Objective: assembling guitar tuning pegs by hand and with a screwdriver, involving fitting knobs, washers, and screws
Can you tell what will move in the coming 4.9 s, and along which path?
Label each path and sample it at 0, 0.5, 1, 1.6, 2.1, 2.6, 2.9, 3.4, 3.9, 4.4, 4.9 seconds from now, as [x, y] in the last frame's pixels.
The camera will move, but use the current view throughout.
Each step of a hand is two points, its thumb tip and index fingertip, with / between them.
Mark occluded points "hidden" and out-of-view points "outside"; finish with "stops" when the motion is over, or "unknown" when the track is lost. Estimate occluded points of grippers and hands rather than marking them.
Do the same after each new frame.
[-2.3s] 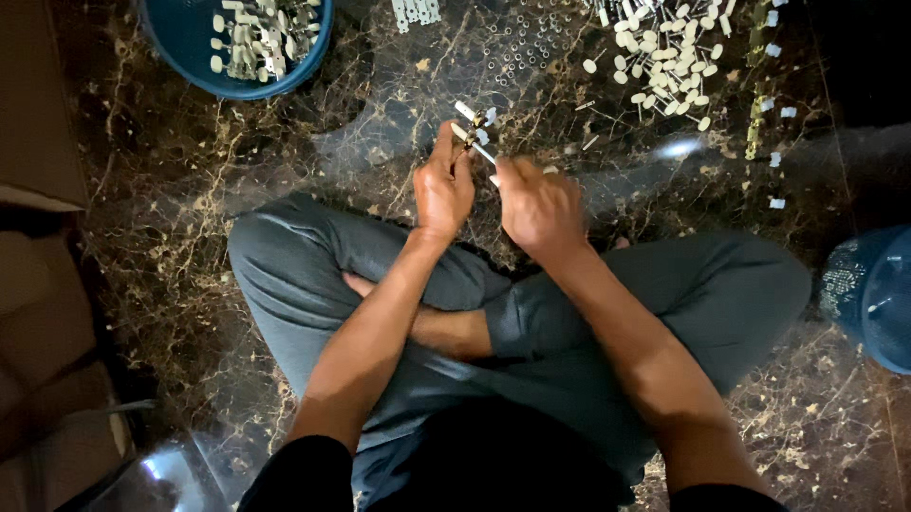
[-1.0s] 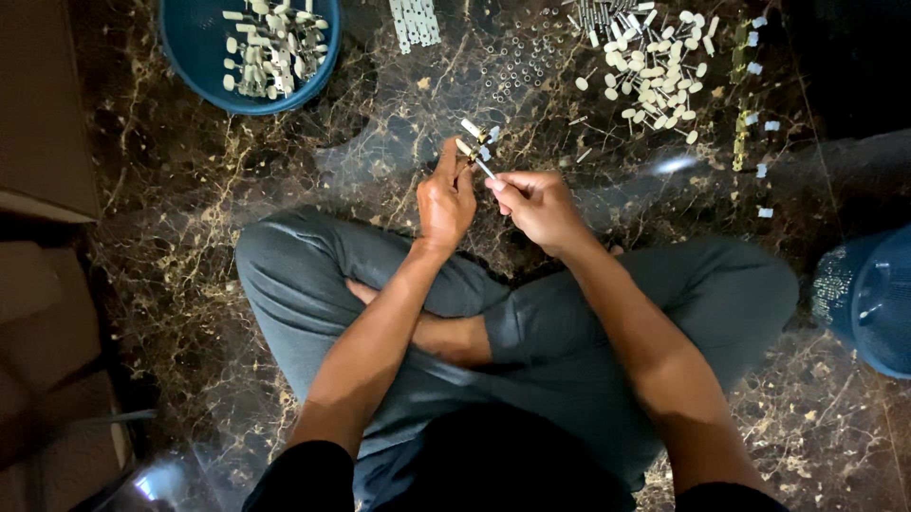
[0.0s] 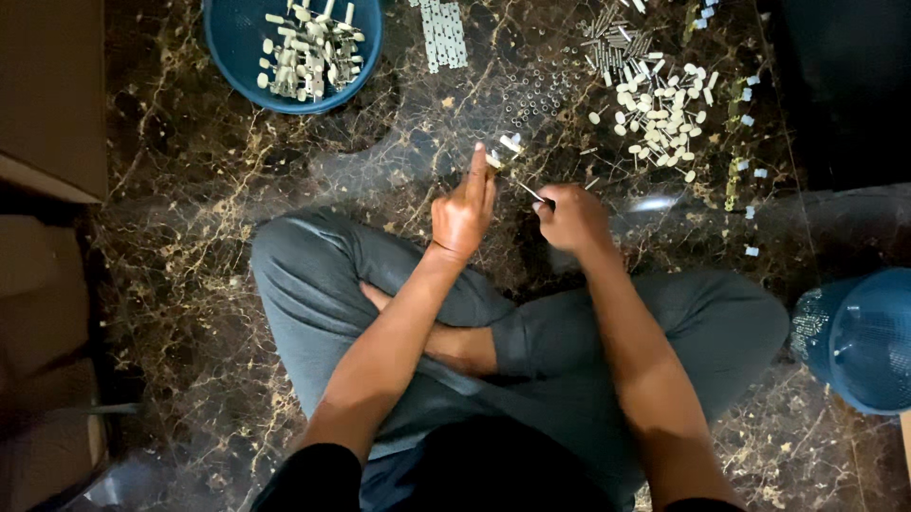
brass tuning machine plate assembly: [498, 154] [504, 153] [495, 175] [495, 180] [485, 185] [457, 203] [473, 203] [461, 203] [480, 200] [477, 199] [454, 174]
black-handled screwdriver: [542, 201] [528, 199] [522, 196] [521, 197] [524, 208] [526, 220] stops
pale blue tuning knob: [752, 252] [752, 252] [752, 252] [752, 252] [752, 252] [752, 252] [752, 252] [783, 251] [829, 251] [802, 177] [564, 175]
left hand: [487, 182]/[485, 152] [491, 176]/[478, 146] [504, 184]/[494, 170] [503, 187]/[496, 164] [493, 194]/[491, 170] [462, 206]/[461, 191] [478, 205]/[474, 191] [469, 209]/[464, 186] [485, 206]/[481, 189] [483, 217]/[477, 195] [462, 201]/[462, 191]
right hand: [539, 209]/[538, 200] [532, 213]/[532, 203] [525, 210]/[526, 198] [519, 216]/[530, 199] [534, 182]/[548, 186] [773, 236]/[752, 182] [791, 269]/[794, 242] [745, 248]/[748, 263] [812, 248]/[814, 254] [785, 177]/[795, 177] [560, 181]/[554, 160]

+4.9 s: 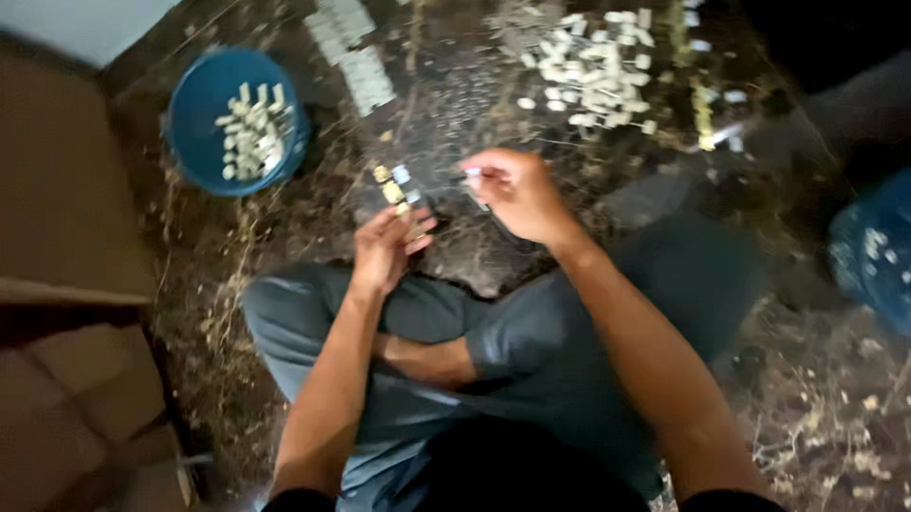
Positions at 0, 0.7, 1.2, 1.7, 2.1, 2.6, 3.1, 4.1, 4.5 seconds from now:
brass tuning machine plate assembly: [394, 195] [434, 172] [435, 176] [432, 179] [428, 183] [438, 183] [429, 178] [423, 180] [421, 183]
pale blue tuning knob: [473, 172] [447, 192] [447, 199] [443, 202] [443, 203] [452, 202] [443, 198] [437, 206] [432, 210]
left hand: [409, 218]/[409, 208] [436, 196]/[443, 180] [433, 199]/[441, 181] [436, 203]/[443, 185] [437, 202]/[444, 185] [445, 209]/[447, 188] [423, 200]/[439, 182] [427, 195]/[443, 186] [425, 193]/[440, 188]
right hand: [476, 178]/[464, 160] [445, 193]/[440, 182] [445, 198]/[440, 188] [443, 196]/[427, 192] [443, 199]/[435, 198] [452, 202]/[451, 197] [442, 205]/[432, 188] [438, 213]/[430, 197] [434, 217]/[423, 199]

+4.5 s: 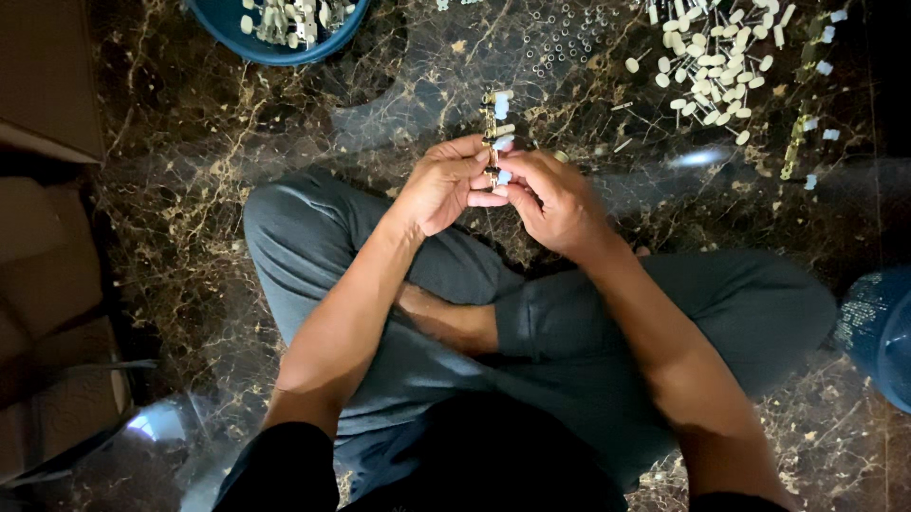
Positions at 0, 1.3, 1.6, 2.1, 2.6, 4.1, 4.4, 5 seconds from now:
brass tuning machine plate assembly: [492, 139] [498, 148] [497, 141] [490, 133] [493, 140] [517, 133] [516, 132] [503, 135]
pale blue tuning knob: [504, 178] [506, 189] [506, 184] [513, 165] [518, 169] [531, 173] [530, 172] [513, 177]
left hand: [490, 151]/[507, 150] [490, 180]/[509, 154] [487, 175]/[505, 154] [484, 169]/[503, 144] [491, 178]/[510, 148] [517, 189]/[517, 134] [515, 184]/[513, 130] [507, 182]/[512, 134]
right hand: [501, 185]/[495, 161] [503, 185]/[494, 180] [506, 182]/[495, 173] [509, 173]/[505, 151] [519, 158]/[514, 173] [533, 151]/[524, 152] [529, 150]/[521, 150] [498, 190]/[496, 163]

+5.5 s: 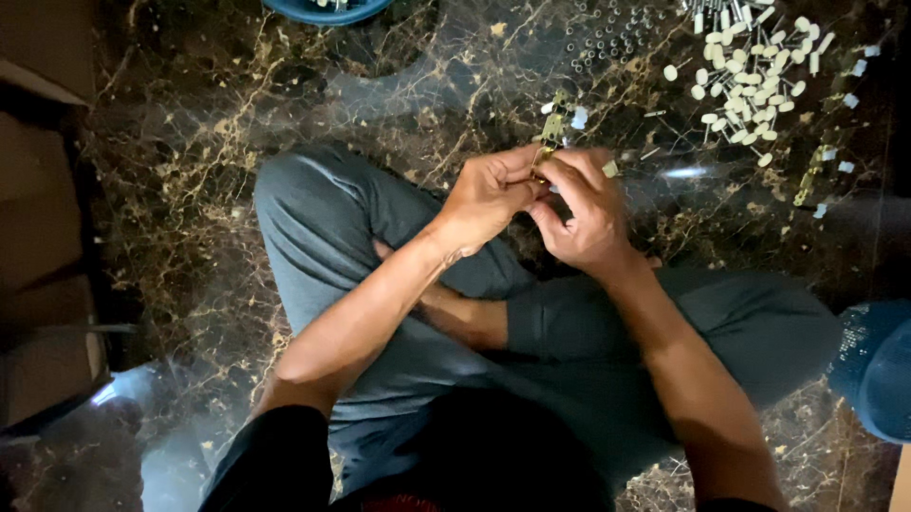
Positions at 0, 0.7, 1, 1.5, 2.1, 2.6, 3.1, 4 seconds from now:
brass tuning machine plate assembly: [551, 135] [551, 112] [557, 117] [561, 127] [564, 129] [564, 129] [530, 102] [547, 136]
pale blue tuning knob: [561, 171] [563, 166] [564, 174] [567, 179] [567, 181] [567, 174] [528, 146] [539, 175]
left hand: [541, 186]/[562, 144] [538, 174]/[551, 129] [537, 178]/[547, 134] [546, 185]/[556, 141] [547, 185]/[563, 140] [540, 178]/[561, 140] [511, 148]/[529, 118] [537, 156]/[541, 155]
right hand: [526, 200]/[537, 173] [556, 183]/[561, 161] [554, 181]/[561, 155] [574, 176]/[565, 176] [590, 169]/[569, 180] [586, 176]/[571, 201] [537, 204]/[546, 200] outside

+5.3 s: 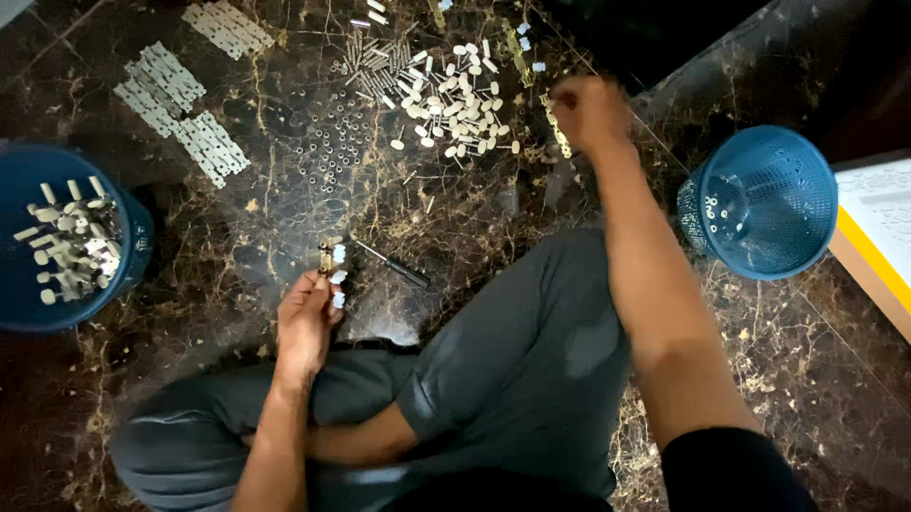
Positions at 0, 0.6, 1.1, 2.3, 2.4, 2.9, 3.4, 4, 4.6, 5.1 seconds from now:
brass tuning machine plate assembly: [327, 270] [320, 271] [324, 267] [313, 262] [303, 264] [286, 257] [279, 257] [270, 259] [288, 260] [293, 258]
pale blue tuning knob: [339, 300] [348, 290] [353, 289] [345, 277] [339, 278] [323, 271] [317, 269] [312, 273] [327, 278] [329, 280]
white string roller post: hidden hidden hidden [501, 9] outside [361, 182] [326, 206] [311, 245] hidden hidden
left hand: [323, 282]/[331, 289] [343, 292]/[338, 268] [337, 287]/[339, 287] [330, 284]/[336, 277] [324, 285]/[326, 286] [305, 282]/[304, 265] [315, 287]/[302, 260] [310, 288]/[295, 264] [325, 293]/[302, 260] [327, 295]/[302, 262]
right hand: [556, 108]/[548, 100] [516, 95]/[515, 85] [525, 96]/[502, 79] [519, 20]/[510, 18] outside [365, 174]/[353, 163] [323, 212]/[311, 170] [322, 245]/[306, 237] [313, 264]/[301, 256] [319, 267]/[314, 260]

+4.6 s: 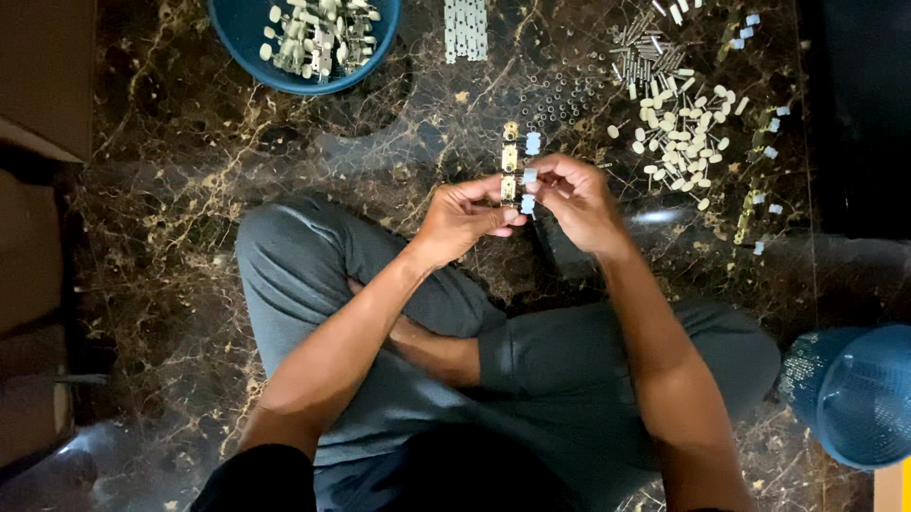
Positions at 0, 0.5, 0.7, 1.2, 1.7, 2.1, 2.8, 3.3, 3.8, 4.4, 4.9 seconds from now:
brass tuning machine plate assembly: [510, 168] [512, 169] [514, 172] [508, 173] [494, 174] [481, 181] [489, 186] [480, 185] [472, 188] [472, 200] [467, 194]
pale blue tuning knob: [528, 205] [529, 208] [531, 211] [528, 210] [517, 205] [507, 209] [515, 214] [503, 211] [494, 207] [486, 217] [479, 212]
left hand: [519, 216]/[517, 176] [520, 219]/[516, 177] [522, 222]/[519, 180] [520, 223]/[522, 184] [512, 217]/[504, 188] [507, 222]/[499, 203] [514, 224]/[506, 208] [508, 225]/[497, 212] [494, 225]/[487, 208] [484, 233]/[476, 239] [477, 229]/[472, 230]
right hand: [525, 186]/[521, 172] [523, 191]/[524, 182] [526, 197]/[532, 183] [521, 200]/[531, 193] [518, 198]/[512, 188] [510, 206]/[500, 196] [513, 213]/[497, 208] [511, 213]/[493, 210] [649, 188]/[630, 177] [770, 271]/[762, 266] [745, 267]/[744, 267]

